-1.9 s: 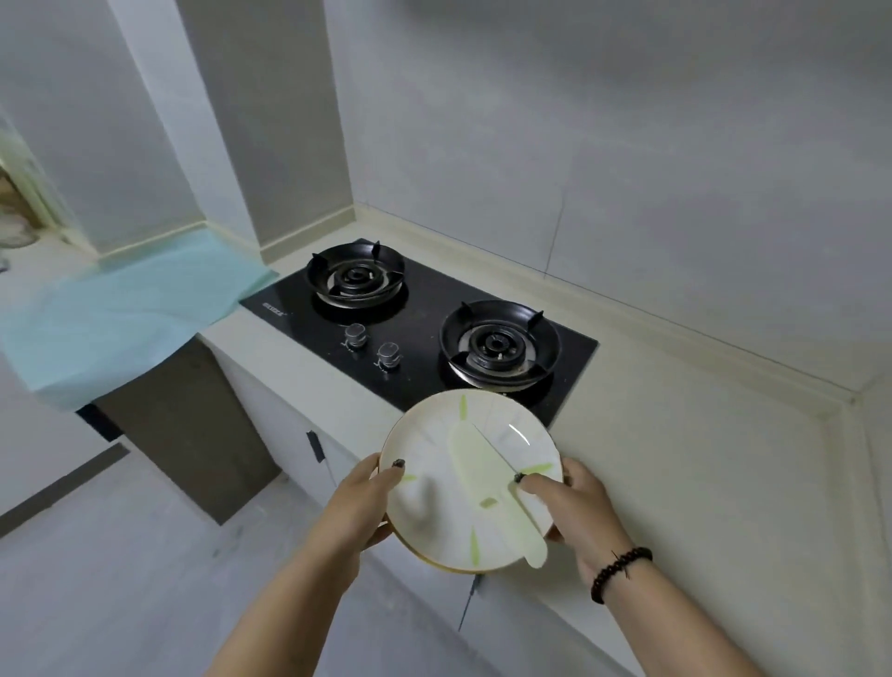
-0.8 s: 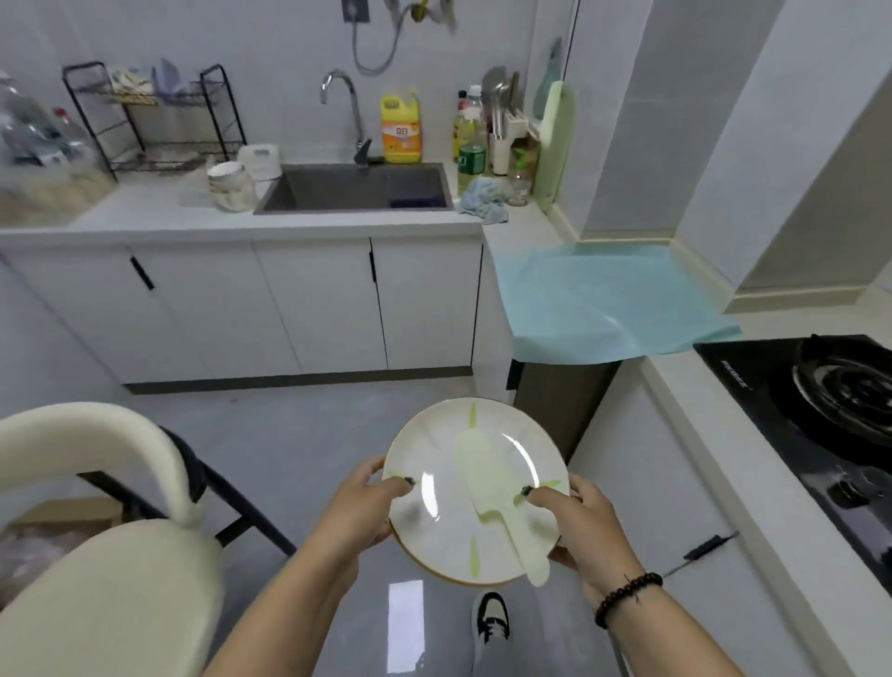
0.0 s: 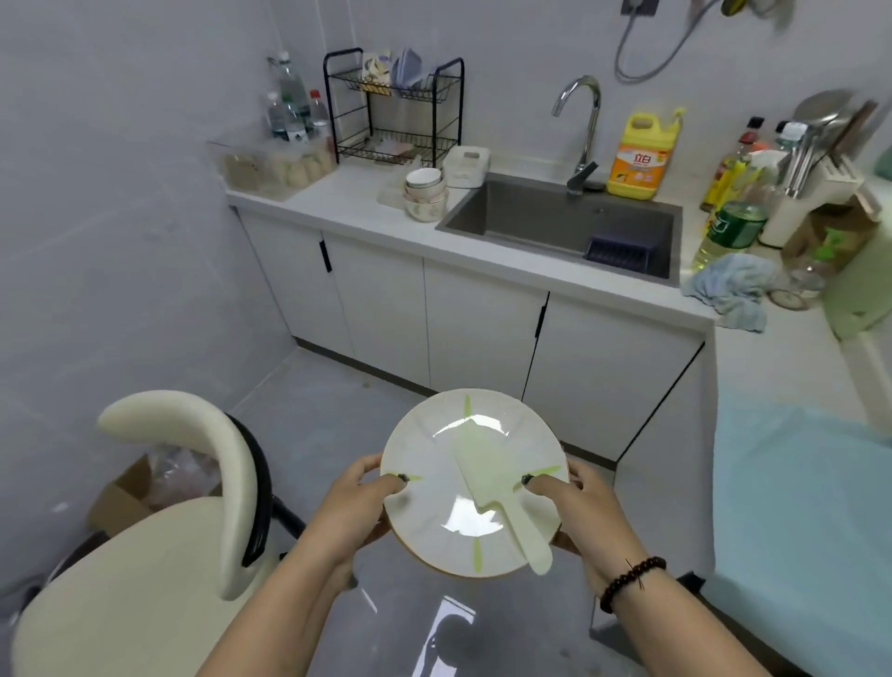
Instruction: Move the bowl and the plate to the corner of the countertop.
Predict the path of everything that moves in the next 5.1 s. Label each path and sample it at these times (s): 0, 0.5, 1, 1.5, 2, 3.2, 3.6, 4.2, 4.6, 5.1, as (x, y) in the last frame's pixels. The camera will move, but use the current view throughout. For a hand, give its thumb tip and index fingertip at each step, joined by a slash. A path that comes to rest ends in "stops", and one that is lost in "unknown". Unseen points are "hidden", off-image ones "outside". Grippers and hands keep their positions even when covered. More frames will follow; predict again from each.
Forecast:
white plates with green marks and gold rim: (474, 482) (405, 342) (353, 265) (342, 202) (339, 176) (351, 172) stops
pale green plastic cake knife: (499, 491) (416, 337) (359, 251) (351, 191) (344, 166) (349, 167) (349, 166) (345, 164) (347, 169) (350, 159)
left hand: (401, 482)/(403, 460) (344, 332)/(344, 320) (301, 251)/(305, 245) (303, 189)/(301, 186) (310, 157)/(308, 158) (336, 156)/(334, 158) (338, 153)/(336, 164) (341, 167)/(343, 166) (348, 170)/(343, 178) (348, 164)/(339, 164)
right hand: (525, 482)/(534, 459) (435, 330)/(442, 323) (375, 250)/(376, 243) (357, 182)/(364, 185) (353, 159)/(358, 161) (355, 162)/(363, 165) (353, 162)/(363, 166) (350, 164)/(358, 167) (351, 165)/(357, 161) (357, 162)/(363, 161)

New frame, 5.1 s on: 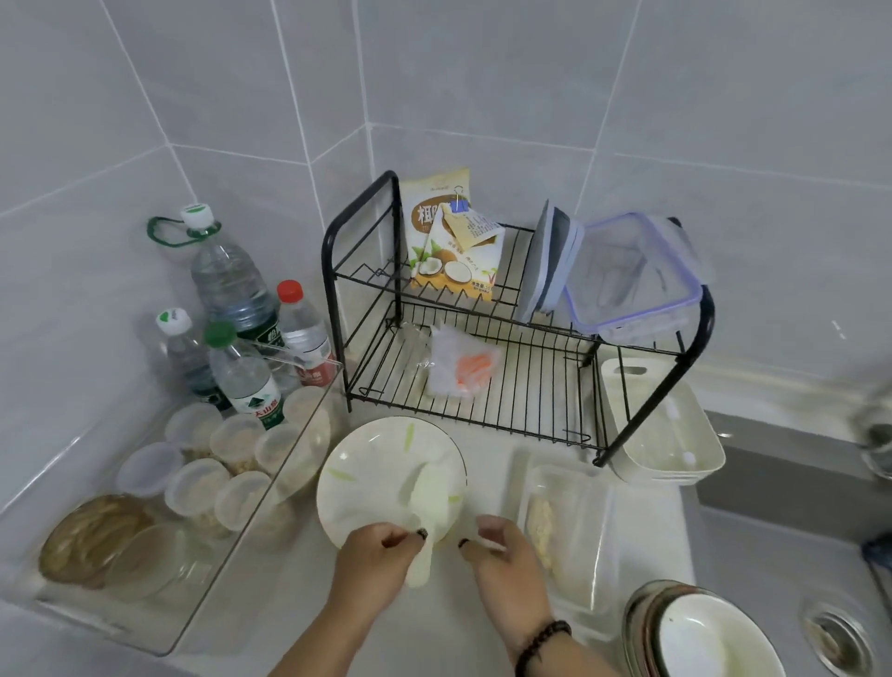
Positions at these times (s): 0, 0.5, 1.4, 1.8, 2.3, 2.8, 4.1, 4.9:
pale green plastic cake knife: (426, 519) (582, 537) (836, 671) outside outside outside (530, 431) (449, 414)
stack of small bowls: (701, 638) (701, 638) (693, 667) (693, 667) (693, 667) (705, 665) (442, 450) (382, 433)
left hand: (420, 532)/(405, 560) (567, 570)/(562, 595) (644, 618)/(638, 608) (652, 628)/(636, 629) (653, 623)/(629, 639) (675, 619)/(640, 632) (373, 425)/(363, 450) (337, 410)/(333, 430)
right hand: (458, 548)/(467, 527) (585, 522)/(575, 514) (772, 640)/(784, 643) (788, 669)/(743, 636) (776, 663)/(744, 634) (776, 653)/(759, 634) (484, 419)/(485, 412) (416, 413)/(420, 407)

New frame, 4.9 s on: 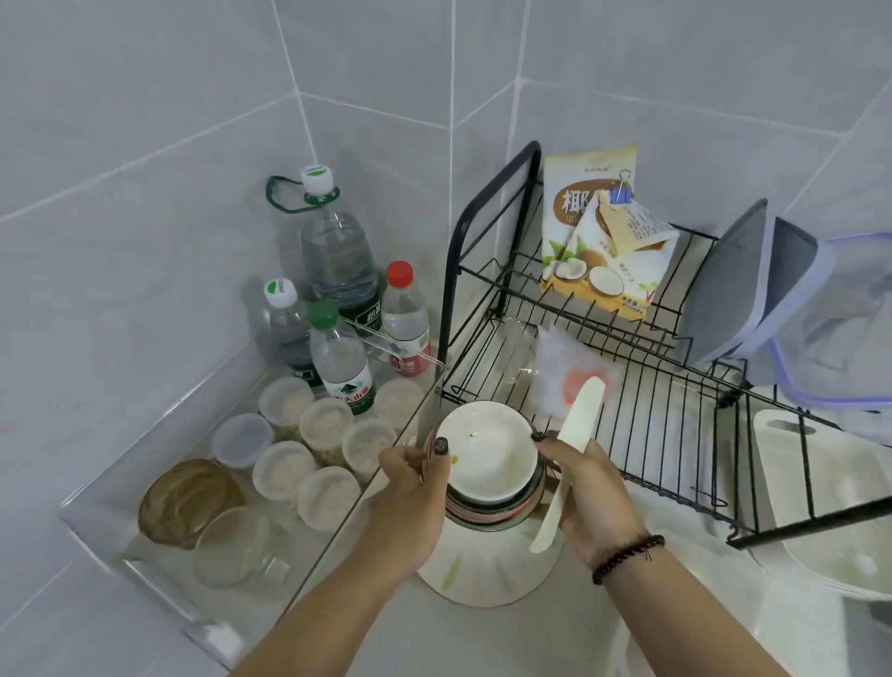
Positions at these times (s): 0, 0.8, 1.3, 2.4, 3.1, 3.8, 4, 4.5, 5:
pale green plastic cake knife: (570, 458) (553, 479) (563, 498) (526, 539) stops
stack of small bowls: (486, 463) (476, 479) stops
small clear plastic food container: (704, 614) (704, 614) (704, 614) (704, 614) (683, 634) (618, 579) (623, 582) (614, 582) (614, 582)
left hand: (444, 433)/(432, 449) (434, 459)/(415, 449) (428, 458)/(422, 449) (519, 586)/(519, 596) (652, 632)/(620, 590) (611, 604)/(577, 551) (626, 610)/(588, 557) outside/(622, 666) outside
right hand: (529, 447)/(531, 437) (516, 464)/(525, 458) (531, 484)/(542, 478) (634, 590)/(631, 564) (715, 650)/(769, 613) (644, 608)/(692, 547) (654, 619)/(701, 549) outside/(744, 600) outside

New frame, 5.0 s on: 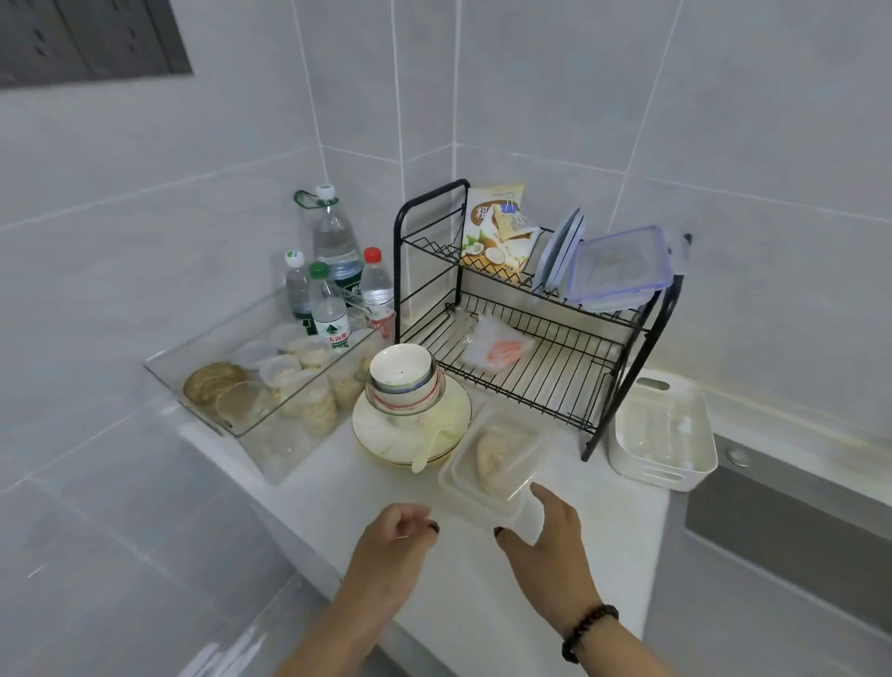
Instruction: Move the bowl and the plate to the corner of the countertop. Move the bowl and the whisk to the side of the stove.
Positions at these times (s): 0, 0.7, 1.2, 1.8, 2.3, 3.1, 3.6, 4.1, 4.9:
left hand: (430, 527)/(432, 509) outside outside unknown
right hand: (498, 528)/(525, 480) outside outside unknown

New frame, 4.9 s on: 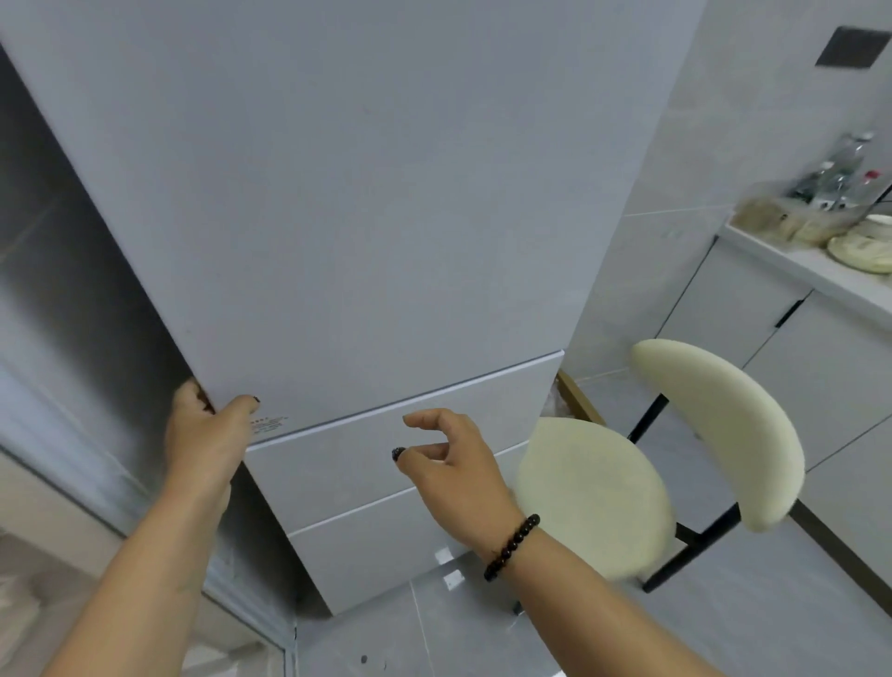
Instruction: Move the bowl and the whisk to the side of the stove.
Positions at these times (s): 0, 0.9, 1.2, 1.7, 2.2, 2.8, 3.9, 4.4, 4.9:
white refrigerator upper door: (362, 181) (524, 290) (627, 280) outside outside outside outside outside hidden
left hand: (254, 397)/(226, 378) outside/(369, 649) (459, 664)/(485, 643) outside (638, 494)/(670, 492) (791, 353)/(848, 339) outside outside outside
right hand: (398, 445)/(401, 416) outside outside outside outside outside outside outside unknown

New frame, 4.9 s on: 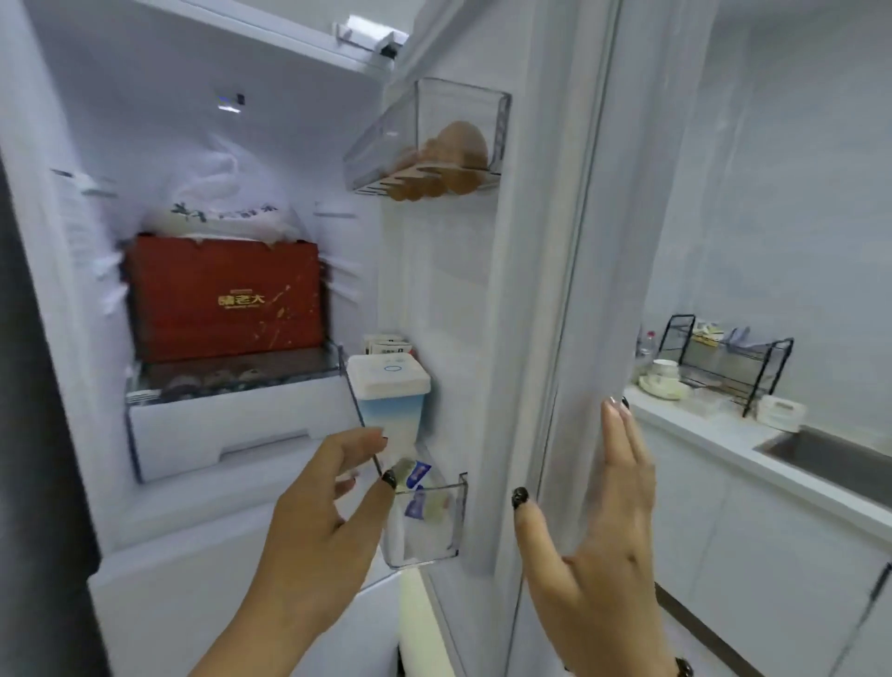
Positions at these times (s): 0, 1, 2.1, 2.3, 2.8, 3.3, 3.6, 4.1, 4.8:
white refrigerator upper door: (509, 321) (208, 273) (212, 251) (211, 252) (190, 249) (190, 249) (190, 249) hidden hidden
left hand: (387, 472)/(394, 437) (57, 433)/(26, 383) (77, 364)/(14, 333) (79, 362)/(18, 334) (183, 399)/(109, 360) (461, 460)/(451, 419) (717, 554)/(716, 505) outside unknown
right hand: (532, 495)/(607, 393) (168, 475)/(138, 412) (140, 420)/(140, 357) (152, 421)/(153, 360) (243, 440)/(255, 375) (531, 521)/(571, 449) (825, 652)/outside unknown

